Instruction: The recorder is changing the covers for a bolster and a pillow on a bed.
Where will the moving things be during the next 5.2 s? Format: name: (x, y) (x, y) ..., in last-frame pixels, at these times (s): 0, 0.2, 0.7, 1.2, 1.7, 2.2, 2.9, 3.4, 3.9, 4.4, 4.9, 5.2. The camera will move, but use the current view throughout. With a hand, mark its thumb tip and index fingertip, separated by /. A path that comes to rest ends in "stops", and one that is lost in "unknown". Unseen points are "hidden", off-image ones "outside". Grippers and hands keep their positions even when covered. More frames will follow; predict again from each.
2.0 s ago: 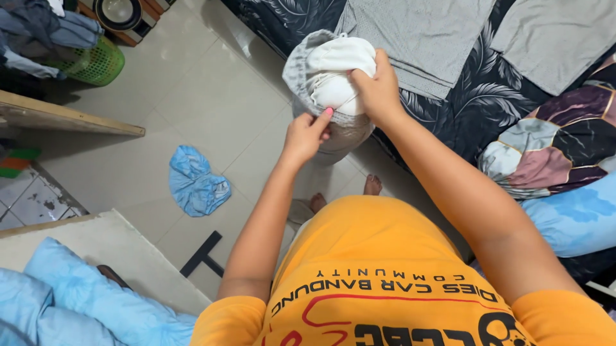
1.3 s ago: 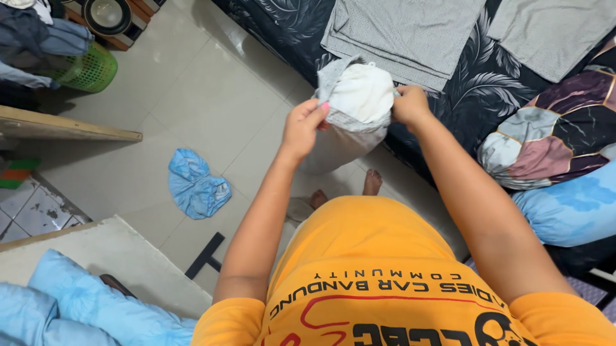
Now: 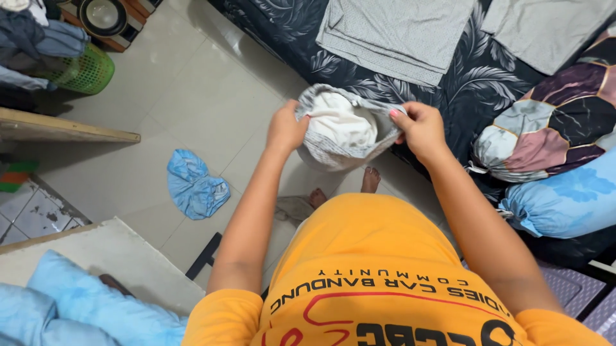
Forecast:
bolster in grey drawstring cover: (344, 130) (364, 136) (356, 136) (347, 139) (335, 139) (347, 140) (342, 149) (348, 154) (341, 149) (344, 152) (335, 144) (335, 143)
left hand: (306, 116)/(294, 100) (320, 103)/(314, 103) (313, 110)/(314, 113) (296, 114)/(297, 116) (287, 115)/(289, 117) (337, 135)/(339, 117) (357, 153)/(355, 134) (363, 132)/(346, 105) (364, 129)/(360, 120) (363, 110)/(364, 99) (280, 88)/(285, 96) (285, 114)/(291, 121)
right hand: (392, 113)/(391, 117) (421, 114)/(419, 120) (389, 116)/(388, 93) (382, 86)/(382, 83) (355, 103)/(355, 93) (360, 98)/(365, 95) (381, 58)/(381, 62) (387, 32)/(387, 43) (391, 38)/(391, 48) (381, 31)/(383, 35) (369, 92)/(370, 94) (408, 78)/(403, 86)

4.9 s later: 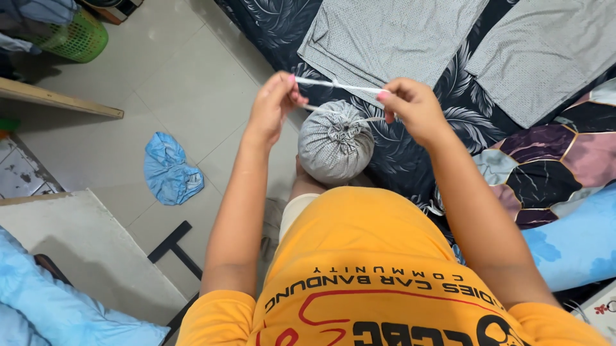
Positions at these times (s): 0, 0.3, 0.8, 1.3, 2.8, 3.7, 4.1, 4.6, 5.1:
left hand: (291, 79)/(294, 88) (290, 107)/(294, 115) (313, 104)/(311, 87) (333, 132)/(353, 100) (300, 111)/(303, 105) (288, 99)/(283, 92) (284, 101)/(279, 98) (285, 92)/(280, 85) (349, 95)/(360, 73)
right hand: (377, 99)/(378, 101) (418, 92)/(411, 99) (367, 109)/(359, 100) (350, 114)/(346, 116) (389, 119)/(384, 119) (401, 117)/(399, 125) (401, 121)/(402, 125) (407, 109)/(406, 115) (349, 109)/(347, 104)

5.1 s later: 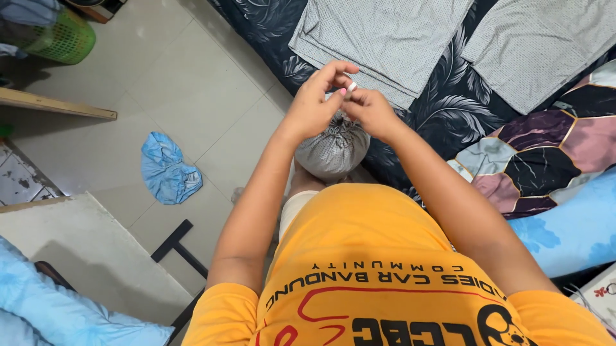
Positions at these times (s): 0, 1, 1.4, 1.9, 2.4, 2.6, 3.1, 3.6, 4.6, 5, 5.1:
bolster in grey drawstring cover: (333, 146) (335, 146) (334, 148) (328, 143) (327, 145) (329, 147) (323, 148) (266, 131) (177, 140) (283, 170) (286, 178)
left hand: (342, 92)/(352, 69) (337, 101)/(345, 103) (338, 99)/(342, 99) (296, 101)/(294, 97) (295, 108)/(294, 102) (295, 108)/(291, 98) (301, 165)/(291, 145) (289, 166)/(256, 154) (138, 147)/(144, 140) (279, 181)/(237, 166) (293, 205)/(240, 183)
right hand: (343, 106)/(341, 101) (354, 116)/(349, 112) (347, 109)/(349, 103) (371, 124)/(372, 120) (376, 122)/(378, 120) (355, 141)/(353, 116) (338, 147)/(332, 128) (255, 121)/(249, 96) (329, 133)/(332, 128) (239, 129)/(248, 130) (240, 128)/(250, 131)

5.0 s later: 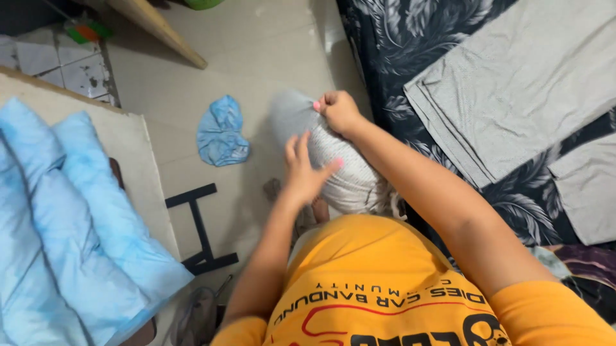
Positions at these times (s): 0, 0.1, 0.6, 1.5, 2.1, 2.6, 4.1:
bolster in grey drawstring cover: (332, 159) (335, 166) (361, 123) (330, 80) (343, 64) (364, 53) outside
left hand: (334, 163)/(303, 132) (339, 189)/(300, 148) (329, 123)/(327, 109) (287, 46)/(280, 53) (301, 49)/(286, 34) (336, 152)/(321, 151) outside
right hand: (316, 105)/(322, 110) (313, 106)/(319, 113) (359, 65)/(355, 57) (366, 69)/(384, 49) (391, 31)/(419, 22) unknown

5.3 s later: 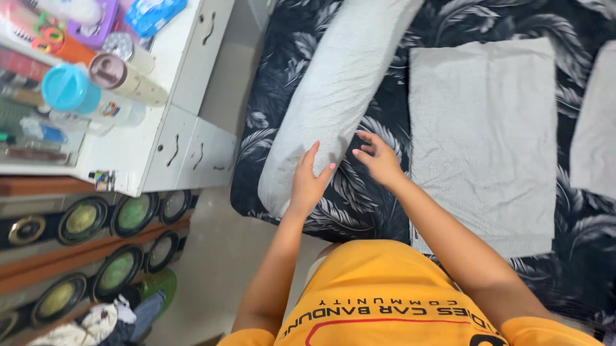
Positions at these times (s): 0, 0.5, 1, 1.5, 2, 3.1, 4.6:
bolster in grey drawstring cover: (332, 96) outside stops
left hand: (332, 168)/(317, 143) (420, 247)/(424, 208) outside outside outside outside outside
right hand: (354, 155)/(360, 135) (455, 256)/(470, 232) outside outside outside outside unknown

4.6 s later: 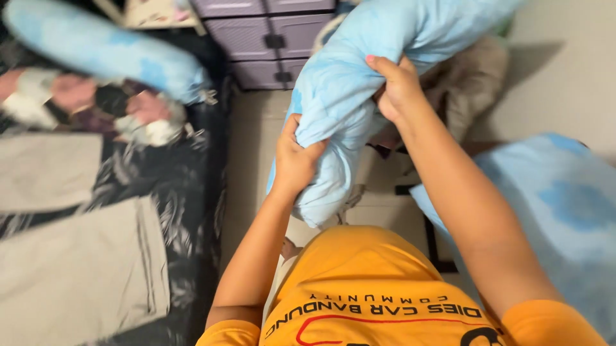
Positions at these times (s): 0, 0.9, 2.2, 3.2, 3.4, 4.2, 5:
pillow in blue floral pillowcase: (361, 82) (164, 197) (178, 248) (169, 210) (170, 203) (160, 172) (158, 187)
left hand: (328, 139)/(319, 124) (115, 171)/(86, 176) (86, 294)/(79, 292) (165, 265)/(165, 257) (182, 259)/(178, 256) (135, 196)/(136, 206) (118, 249)/(91, 233)
right hand: (373, 61)/(372, 42) (230, 209)/(215, 158) (162, 205)/(130, 177) (202, 276)/(189, 269) (187, 272)/(177, 264) (192, 274)/(188, 251) (162, 185)/(159, 180)

